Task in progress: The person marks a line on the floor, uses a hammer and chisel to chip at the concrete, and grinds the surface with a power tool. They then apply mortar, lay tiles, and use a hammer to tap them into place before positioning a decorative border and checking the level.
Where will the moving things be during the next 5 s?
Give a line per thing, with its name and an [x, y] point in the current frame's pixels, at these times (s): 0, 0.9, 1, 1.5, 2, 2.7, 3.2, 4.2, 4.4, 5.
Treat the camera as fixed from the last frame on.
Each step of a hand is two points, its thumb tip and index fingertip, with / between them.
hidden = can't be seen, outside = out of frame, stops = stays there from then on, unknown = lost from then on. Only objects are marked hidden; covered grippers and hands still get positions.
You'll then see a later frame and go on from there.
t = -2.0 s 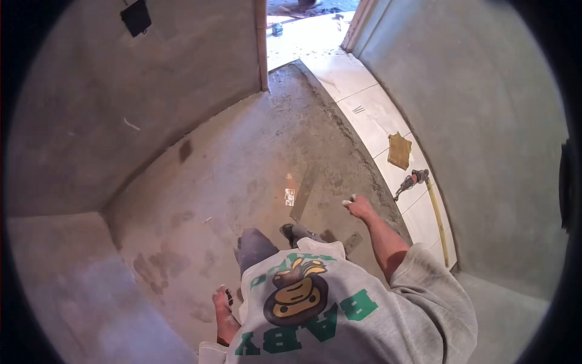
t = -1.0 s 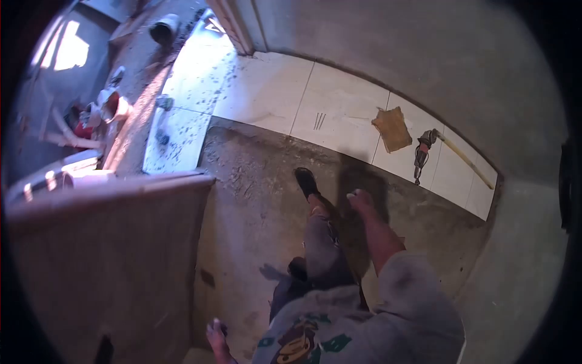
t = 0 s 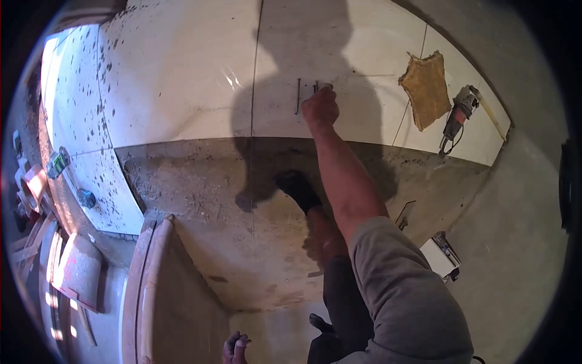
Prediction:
steel nails: [316, 87] [330, 304] [329, 327] outside outside [391, 349] [429, 326] [444, 304] [442, 299] [432, 297]
left hand: [239, 343]/[240, 334] outside outside outside outside [394, 347]/[399, 342] [427, 327]/[428, 324] [445, 303]/[444, 300] [443, 298]/[443, 296] [432, 295]/[435, 293]
right hand: [314, 98]/[325, 93] outside outside [359, 344]/[358, 338] [382, 363]/[381, 358] [392, 350]/[391, 346] [421, 335]/[418, 330] [406, 310]/[404, 310] [397, 310]/[395, 310] [394, 292]/[391, 292]

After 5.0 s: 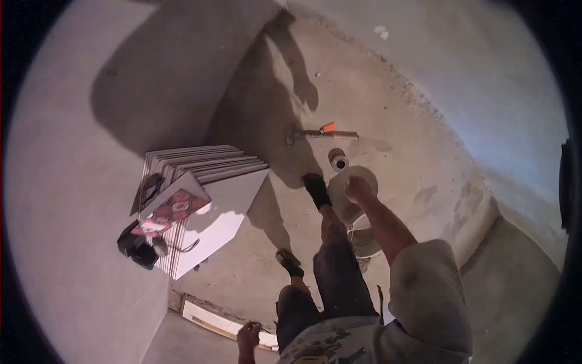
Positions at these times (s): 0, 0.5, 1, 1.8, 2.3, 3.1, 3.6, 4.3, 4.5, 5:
steel nails: [264, 329] [272, 283] [284, 266] [267, 355] outside outside outside outside outside outside
claw hammer: [320, 135] [317, 136] [333, 133] [279, 324] outside outside outside outside outside outside
small orange tool: [328, 127] [328, 127] hidden hidden outside hidden hidden hidden hidden hidden
left hand: [259, 325]/[255, 326] [266, 278]/[267, 280] [278, 263]/[280, 266] [270, 340]/[276, 334] outside outside outside outside outside outside
right hand: [346, 186]/[352, 182] [306, 135]/[305, 130] [325, 131]/[322, 126] [290, 337]/[289, 326] outside [207, 356]/[206, 348] [193, 344]/[191, 338] [176, 358]/[175, 351] [169, 355]/[169, 350] [159, 337]/[160, 333]

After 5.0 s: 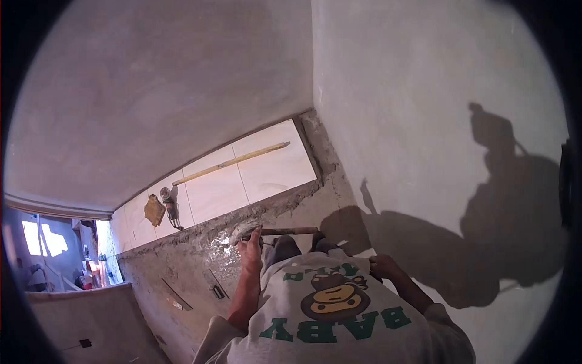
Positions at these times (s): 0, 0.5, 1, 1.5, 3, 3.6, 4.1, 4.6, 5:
steel nails: [266, 244] [268, 207] [270, 173] [270, 177] [291, 120] [290, 113] stops
claw hammer: [272, 232] [285, 210] [312, 174] [350, 190] [332, 167] [328, 167] stops
left hand: [259, 231]/[258, 229] [270, 201]/[276, 205] [272, 177]/[271, 174] [270, 176]/[270, 184] [291, 118]/[289, 118] stops
right hand: [370, 272]/[368, 269] [326, 218]/[332, 207] [316, 196]/[323, 197] [354, 206]/[357, 208] [331, 175]/[335, 173] [330, 175]/[335, 172] [330, 175]/[335, 173] [330, 174]/[333, 173] [328, 171]/[331, 170]

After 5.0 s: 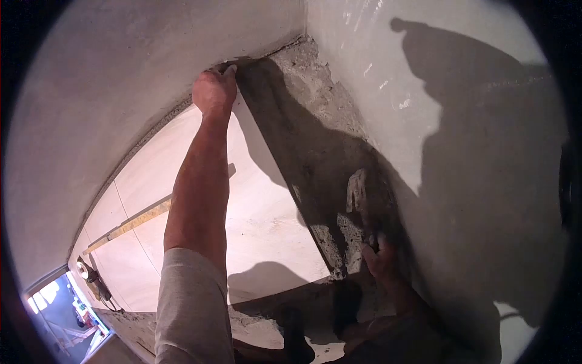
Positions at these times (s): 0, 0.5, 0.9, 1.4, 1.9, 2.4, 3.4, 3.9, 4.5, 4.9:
steel nails: [225, 66] [225, 66] [223, 66] [226, 66] [227, 67] [228, 69] [223, 72] [226, 66] [224, 66] [239, 64]
claw hammer: [363, 214] [330, 140] [301, 128] [302, 126] [258, 92] [261, 94] [247, 94] [281, 97] [326, 117] [326, 119]
left hand: [234, 68]/[224, 67] [233, 69]/[222, 70] [232, 68]/[222, 67] [234, 68]/[225, 69] [234, 69]/[225, 71] [234, 72]/[225, 72] [234, 75]/[225, 74] [235, 71]/[225, 74] [235, 65]/[224, 67] [248, 65]/[240, 67]
right hand: [363, 247]/[370, 241] [330, 188]/[334, 190] [306, 172]/[317, 162] [308, 162]/[316, 162] [271, 114]/[281, 121] [273, 119]/[286, 125] [261, 118]/[277, 122] [289, 123]/[297, 130] [319, 152]/[323, 138] [320, 151]/[322, 135]

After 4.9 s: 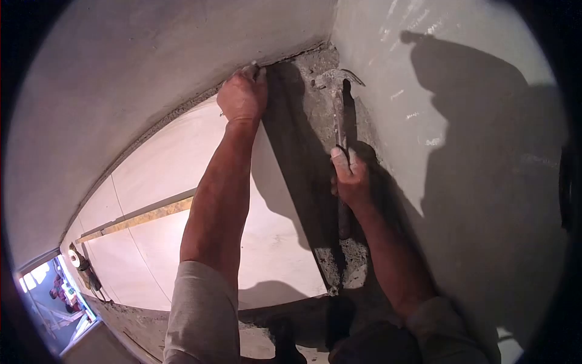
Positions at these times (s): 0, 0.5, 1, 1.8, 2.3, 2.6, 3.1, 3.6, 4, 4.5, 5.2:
claw hammer: [340, 135] [339, 134] [285, 104] [288, 94] [287, 91] [285, 102] [290, 99] [288, 97] [288, 103] [294, 99] [287, 87]
right hand: [330, 169]/[334, 152] [333, 152]/[334, 161] [294, 136]/[308, 142] [297, 132]/[306, 142] [295, 132]/[303, 141] [297, 132]/[309, 140] [298, 131]/[310, 139] [297, 129]/[308, 139] [298, 131]/[311, 139] [306, 127]/[319, 136] [294, 129]/[303, 139]

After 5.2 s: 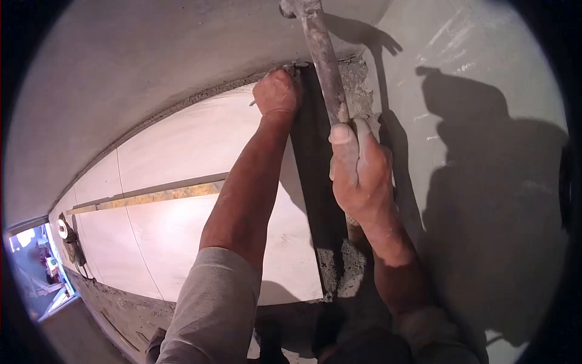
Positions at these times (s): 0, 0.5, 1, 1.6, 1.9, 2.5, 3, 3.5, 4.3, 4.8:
steel nails: [294, 69] [294, 68] [293, 68] [295, 70] [294, 70] [293, 70] [292, 71] [253, 105] stops
claw hammer: [333, 91] [336, 91] [331, 99] [322, 97] [333, 113] [333, 102] [324, 99] [362, 146] [366, 157] [366, 157]
left hand: [295, 77]/[286, 80] [295, 78]/[286, 82] [295, 74]/[286, 79] [296, 76]/[288, 80] [300, 77]/[288, 78] [295, 75]/[283, 79] [294, 76]/[285, 81] [297, 72]/[286, 68] stops
right hand: [336, 131]/[336, 142] [337, 131]/[339, 142] [336, 134]/[341, 143] [326, 129]/[337, 141] [334, 139]/[343, 152] [338, 144]/[344, 145] [328, 130]/[337, 138] [353, 164]/[356, 173] [352, 182]/[356, 173] [355, 177]/[359, 175]

